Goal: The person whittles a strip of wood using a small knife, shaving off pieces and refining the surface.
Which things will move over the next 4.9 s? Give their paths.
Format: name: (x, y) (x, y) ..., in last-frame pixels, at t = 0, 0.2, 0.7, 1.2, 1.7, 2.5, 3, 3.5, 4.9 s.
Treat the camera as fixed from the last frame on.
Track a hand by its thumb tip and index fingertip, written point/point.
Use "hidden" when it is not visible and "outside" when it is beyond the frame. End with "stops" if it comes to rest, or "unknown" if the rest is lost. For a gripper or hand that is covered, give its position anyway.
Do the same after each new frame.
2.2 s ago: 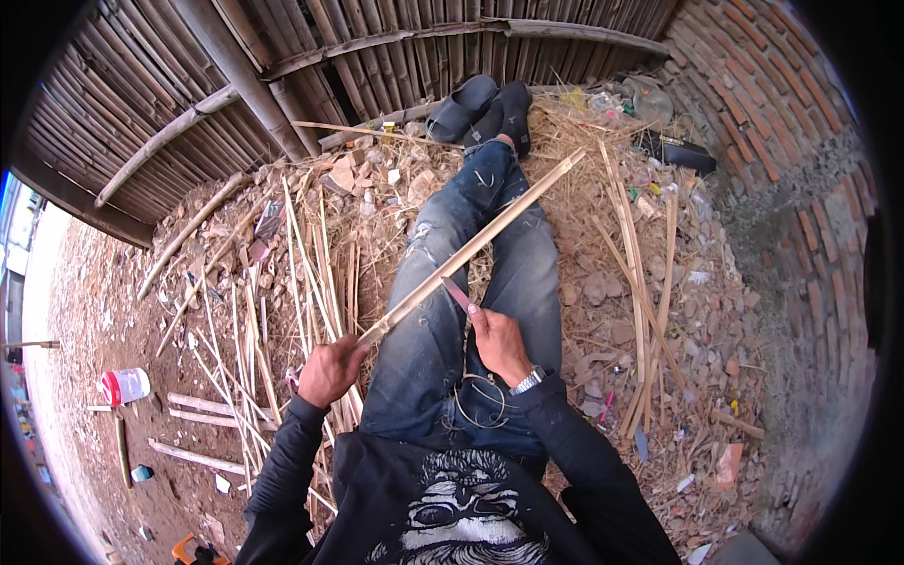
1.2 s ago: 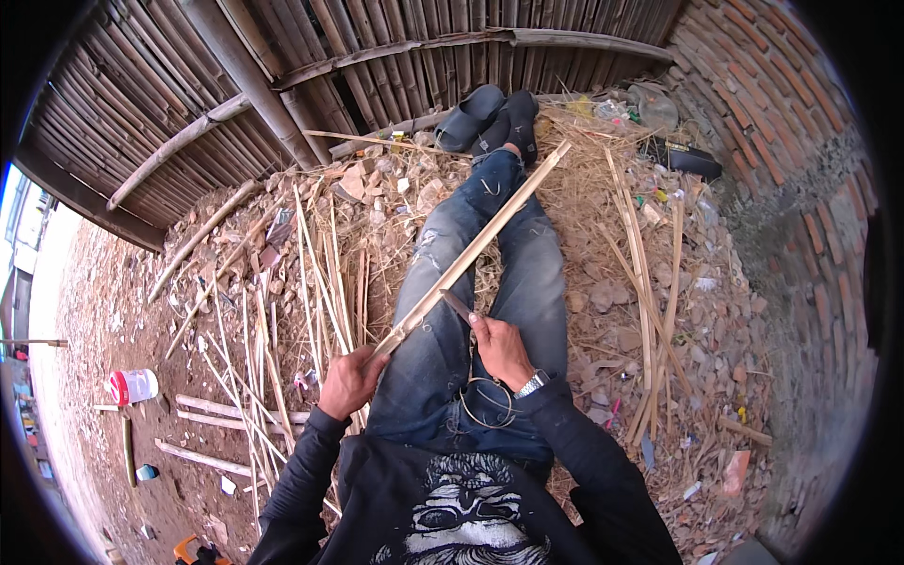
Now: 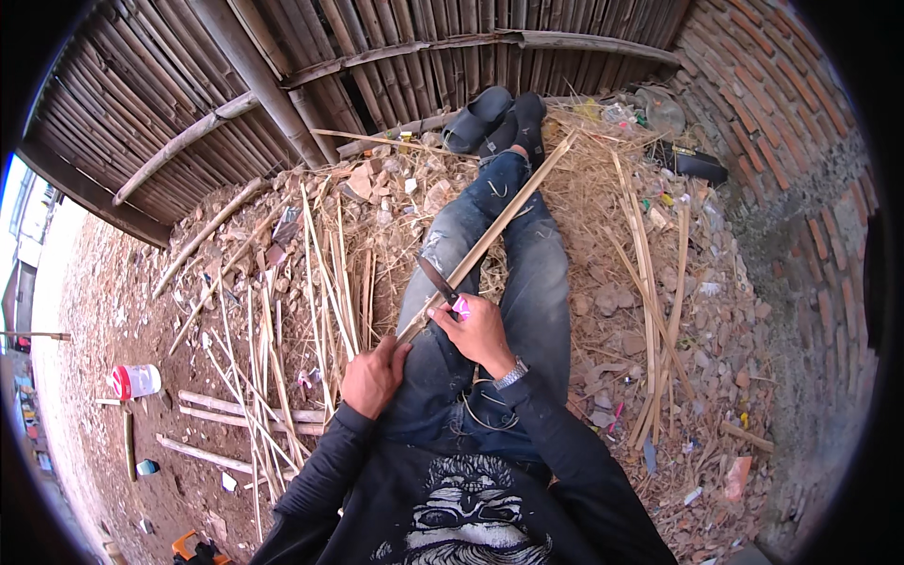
small knife with pink handle: (444, 288) (432, 298) (476, 305) (521, 249) (490, 244) (474, 282) (514, 170) (484, 282) (459, 348)
long pale bamboo strip: (483, 243) (481, 236) (473, 251) (459, 272) (462, 273) (393, 318) (474, 163) (489, 217) (466, 270)
left hand: (406, 347)/(392, 355) (405, 344)/(391, 352) (391, 349)/(381, 353) (352, 377)/(346, 373) (353, 376)/(345, 371) (297, 349)/(278, 346) (453, 330)/(424, 286) (412, 332)/(408, 324) (391, 386)/(394, 374)
right hand: (432, 310)/(450, 314) (433, 320)/(450, 323) (485, 310)/(492, 325) (497, 267)/(496, 269) (471, 268)/(487, 279) (491, 284)/(505, 280) (485, 196)/(482, 216) (498, 299)/(507, 320) (461, 359)/(484, 372)

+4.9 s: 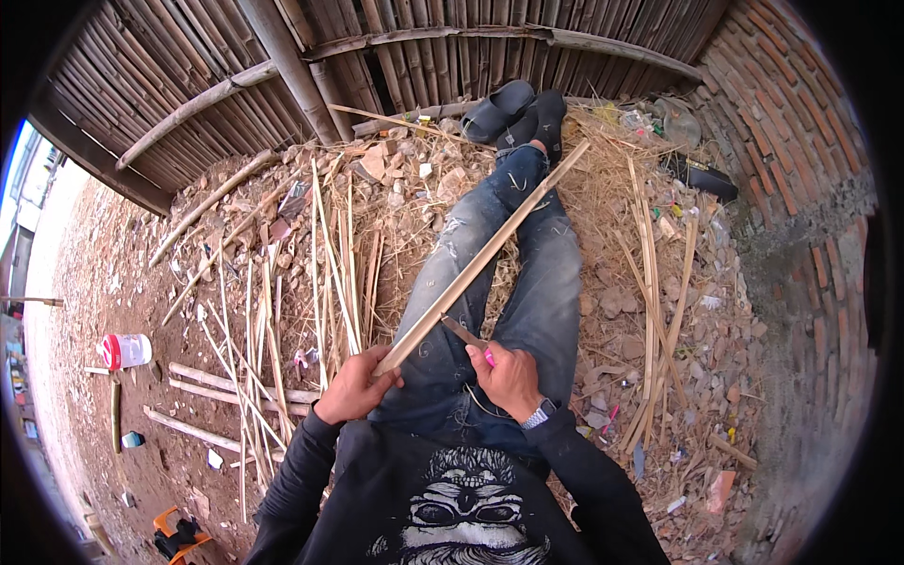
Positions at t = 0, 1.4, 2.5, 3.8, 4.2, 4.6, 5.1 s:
small knife with pink handle: (468, 338) (490, 328) (472, 342) (516, 325) (485, 335) (485, 328) (487, 343)
long pale bamboo strip: (483, 258) (460, 235) (501, 252) (495, 261) (500, 260) (478, 276) (469, 287)
left hand: (397, 371)/(400, 359) (386, 373)/(393, 366) (410, 371)/(413, 366) (397, 385)/(399, 374) (403, 377)/(403, 372) (358, 410)/(360, 413) (341, 420)/(344, 422)
right hand: (470, 348)/(490, 363) (495, 344)/(513, 353) (479, 353)/(502, 362) (515, 346)/(524, 351) (491, 349)/(508, 362) (493, 340)/(506, 355) (492, 354)/(506, 365)

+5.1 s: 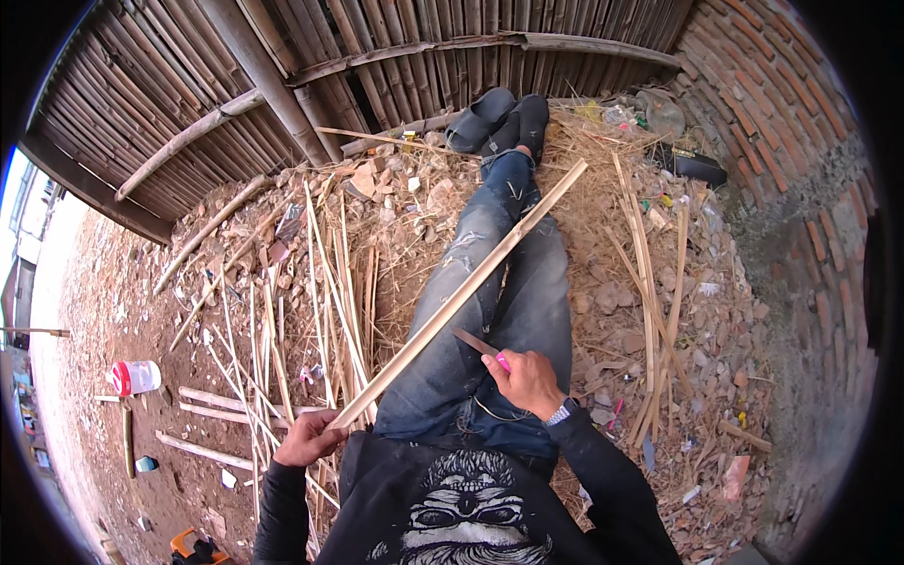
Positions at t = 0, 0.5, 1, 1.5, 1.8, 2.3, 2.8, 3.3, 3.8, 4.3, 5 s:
small knife with pink handle: (482, 347) (498, 309) (490, 325) (544, 255) (542, 266) (473, 313) (480, 289) (493, 247) (458, 254) (546, 178) (535, 163)
long pale bamboo strip: (460, 295) (462, 297) (450, 302) (488, 250) (447, 284) (403, 346) (391, 360) (379, 357) (379, 356) (350, 314) (436, 203)
left hand: (345, 431)/(349, 433) (346, 426)/(349, 431) (320, 441)/(323, 444) (422, 334)/(411, 300) (435, 306)/(436, 287) (397, 360)/(390, 343) (381, 378)/(373, 364) (365, 380)/(355, 371) (369, 377)/(358, 368) (341, 332)/(337, 330) (422, 214)/(416, 204)
right hand: (486, 358)/(502, 368) (499, 325)/(510, 345) (492, 338)/(506, 354) (538, 275)/(537, 305) (540, 287)/(540, 316) (479, 323)/(497, 347) (482, 301)/(499, 324) (500, 261)/(528, 273) (471, 268)/(504, 269) (549, 195)/(567, 215) (517, 211)/(547, 181)

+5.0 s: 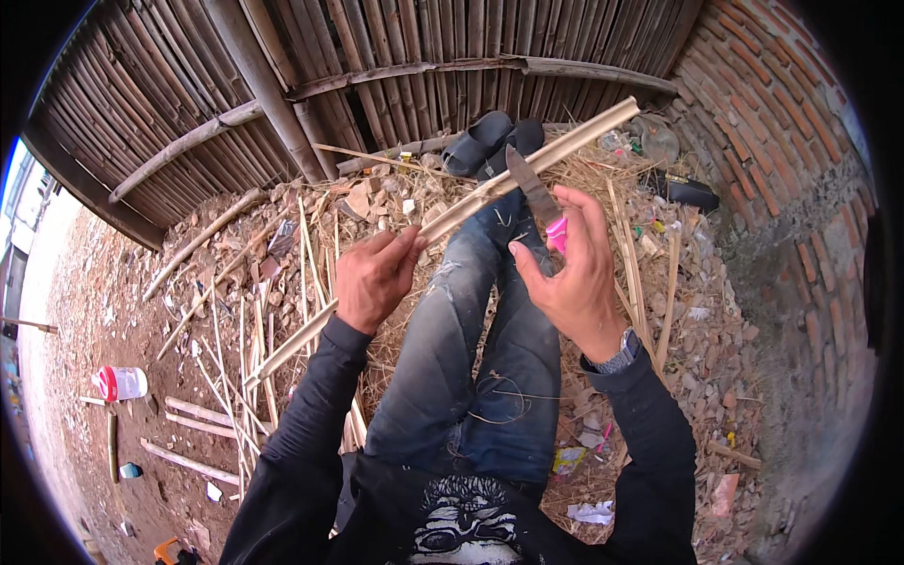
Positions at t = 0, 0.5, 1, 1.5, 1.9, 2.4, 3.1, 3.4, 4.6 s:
small knife with pink handle: (537, 198) (674, 267) (676, 300) (650, 246) (641, 254) (622, 244) (562, 239) (534, 243) (527, 234)
long pale bamboo strip: (435, 232) (585, 168) (616, 294) (607, 320) stops
wide bamboo strip with a knot: (264, 353) (264, 353) (264, 353) (264, 353) (260, 386) (246, 374) (269, 360) (269, 357) (344, 197)
left hand: (422, 243)/(416, 232) (352, 282)/(336, 256) (347, 413)/(323, 391) (318, 407)/(296, 390) (287, 436)/(267, 434) (306, 440)/(282, 426) (288, 408)/(283, 410) (286, 405)/(283, 406) (306, 302)/(306, 300)
right hand: (517, 246)/(548, 216) (643, 276)/(658, 301) (654, 314)/(662, 328) (628, 262)/(635, 273) (622, 267)/(628, 275) (604, 263)/(612, 276) (568, 267)/(577, 260) (547, 269)/(556, 262) (507, 269)/(516, 269)

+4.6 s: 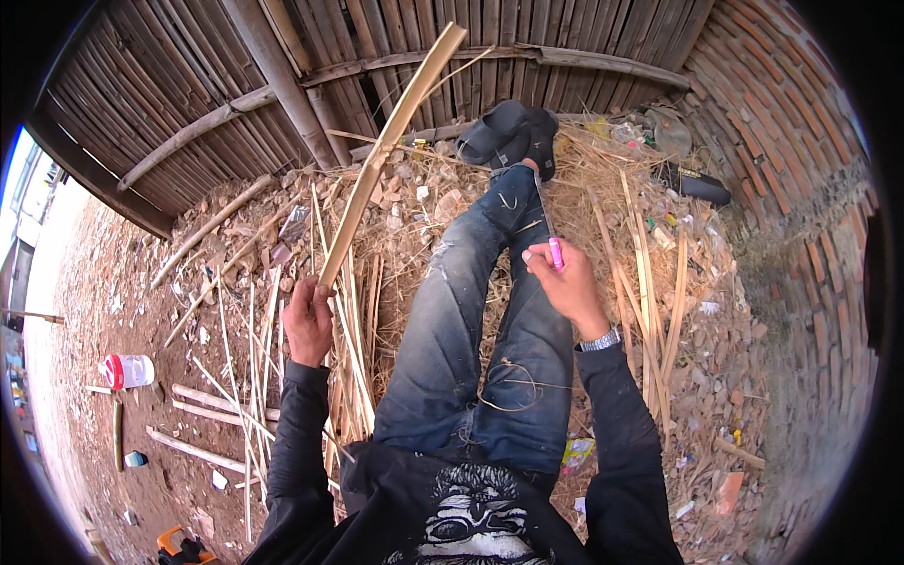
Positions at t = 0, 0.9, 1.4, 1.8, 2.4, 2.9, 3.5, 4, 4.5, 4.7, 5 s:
small knife with pink handle: (547, 220) (587, 201) (562, 182) (617, 199) (475, 208) (485, 210) (554, 219) (608, 219) (466, 302) (465, 286) (533, 239)
wide bamboo strip with a knot: (370, 172) (496, 265) (429, 268) (477, 211) (485, 212) (482, 218) (426, 314) (390, 337) (407, 357) (408, 355) (400, 374)
thin bamboo stick: (278, 379) (308, 378) (270, 434) (162, 412) hidden hidden hidden hidden hidden hidden hidden
left hand: (321, 285)/(321, 282) (404, 408)/(402, 396) (281, 430)/(278, 432) (126, 478)/(128, 466) (418, 303)/(408, 274) (436, 285)/(429, 265) (420, 329)/(411, 310) (400, 333)/(388, 317) (417, 357)/(406, 338) (417, 357)/(407, 338) (409, 375)/(398, 354)
right hand: (526, 255)/(535, 255) (526, 221)/(559, 241) (502, 194)/(528, 210) (565, 188)/(571, 195) (476, 222)/(491, 226) (487, 226)/(502, 223) (539, 234)/(540, 232) (581, 237)/(587, 260) (467, 306)/(488, 322) (473, 293)/(493, 304) (534, 244)/(547, 274)

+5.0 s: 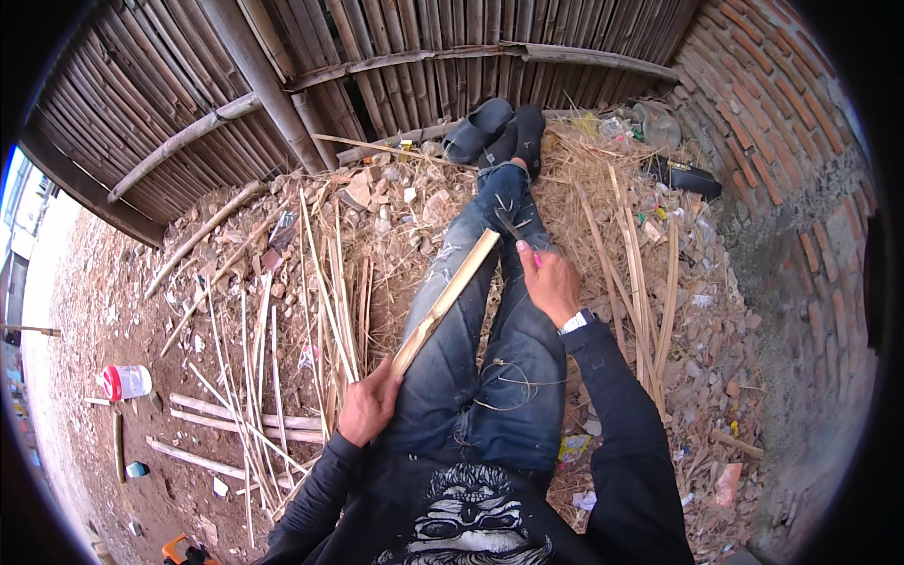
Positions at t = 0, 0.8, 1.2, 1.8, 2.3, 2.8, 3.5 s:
small knife with pink handle: (518, 239) (446, 314) (495, 258) (456, 297) (510, 233) (535, 217) (526, 186)
wide bamboo strip with a knot: (390, 379) (389, 377) (384, 388) (385, 386) (378, 382) (384, 368) (391, 398)
left hand: (399, 378)/(388, 357) (397, 382)/(385, 368) (392, 395)/(380, 380) (387, 400)/(376, 386) (377, 396)/(367, 379) (384, 385)/(372, 367) (376, 402)/(403, 409)
right hand: (520, 244)/(534, 273) (452, 322)/(481, 332) (492, 261)/(517, 278) (466, 298)/(499, 302) (495, 249)/(513, 264) (506, 237)/(506, 239) (511, 227)/(495, 195)

